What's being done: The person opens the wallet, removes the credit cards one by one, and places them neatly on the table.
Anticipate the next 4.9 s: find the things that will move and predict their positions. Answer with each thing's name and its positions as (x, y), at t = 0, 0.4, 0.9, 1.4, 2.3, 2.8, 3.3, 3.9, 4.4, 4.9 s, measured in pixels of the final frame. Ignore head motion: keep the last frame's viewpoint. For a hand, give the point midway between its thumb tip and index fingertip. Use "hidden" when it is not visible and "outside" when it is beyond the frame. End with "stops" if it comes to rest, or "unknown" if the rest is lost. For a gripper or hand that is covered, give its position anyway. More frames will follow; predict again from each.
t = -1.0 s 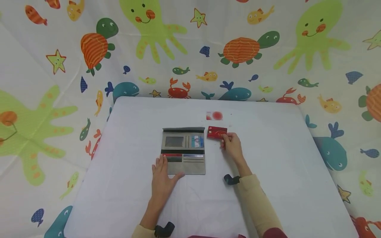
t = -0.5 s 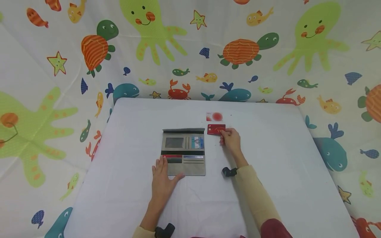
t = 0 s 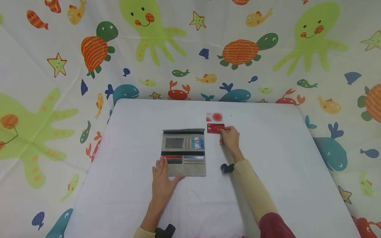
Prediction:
right hand: (220, 129) (220, 128) (220, 127) (221, 127) (209, 136) (202, 148) (199, 154) (197, 156) (197, 156) (198, 160)

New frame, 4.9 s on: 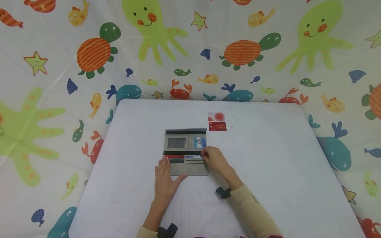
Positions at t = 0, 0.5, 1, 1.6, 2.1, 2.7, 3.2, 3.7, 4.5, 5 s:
right hand: (199, 157) (199, 157) (198, 157) (199, 154) (199, 155) (199, 152) (198, 154) (198, 152) (200, 152) (200, 147)

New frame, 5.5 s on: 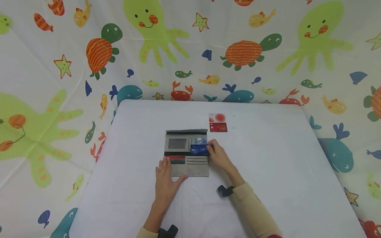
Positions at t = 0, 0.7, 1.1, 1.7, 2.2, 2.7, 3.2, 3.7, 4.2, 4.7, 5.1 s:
dark blue VIP card: (200, 150) (210, 143) (216, 140) (219, 138) stops
right hand: (204, 146) (212, 142) (218, 141) (223, 139) (223, 139) (223, 139) (224, 139) (224, 138) (220, 136) (204, 140) (190, 149)

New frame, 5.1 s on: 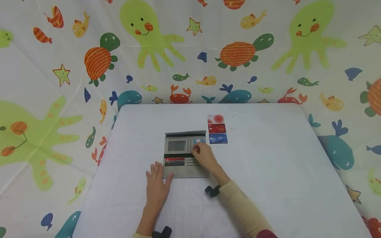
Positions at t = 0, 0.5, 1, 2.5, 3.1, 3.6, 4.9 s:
right hand: (189, 150) (177, 164) (177, 165) (175, 164) stops

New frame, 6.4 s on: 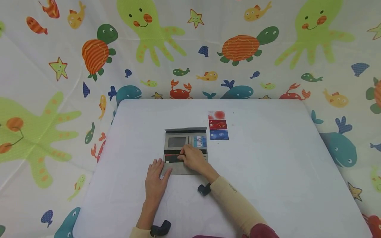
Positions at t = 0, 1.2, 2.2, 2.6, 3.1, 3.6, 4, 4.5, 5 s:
black card: (175, 159) (175, 157) (178, 152) (178, 154) (188, 150) (203, 146) (216, 146) (219, 147) (220, 147)
right hand: (176, 157) (177, 156) (179, 149) (180, 149) (191, 145) (208, 144) (220, 145) (223, 146) (224, 146)

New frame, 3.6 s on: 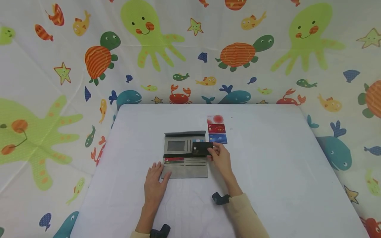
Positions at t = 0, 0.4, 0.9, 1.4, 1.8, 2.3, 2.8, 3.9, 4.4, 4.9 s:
black card: (202, 149) (214, 149) (218, 150) stops
right hand: (207, 147) (219, 148) (222, 149) (223, 149) (223, 149) (224, 149) (215, 147) (182, 157) (178, 161) (177, 161)

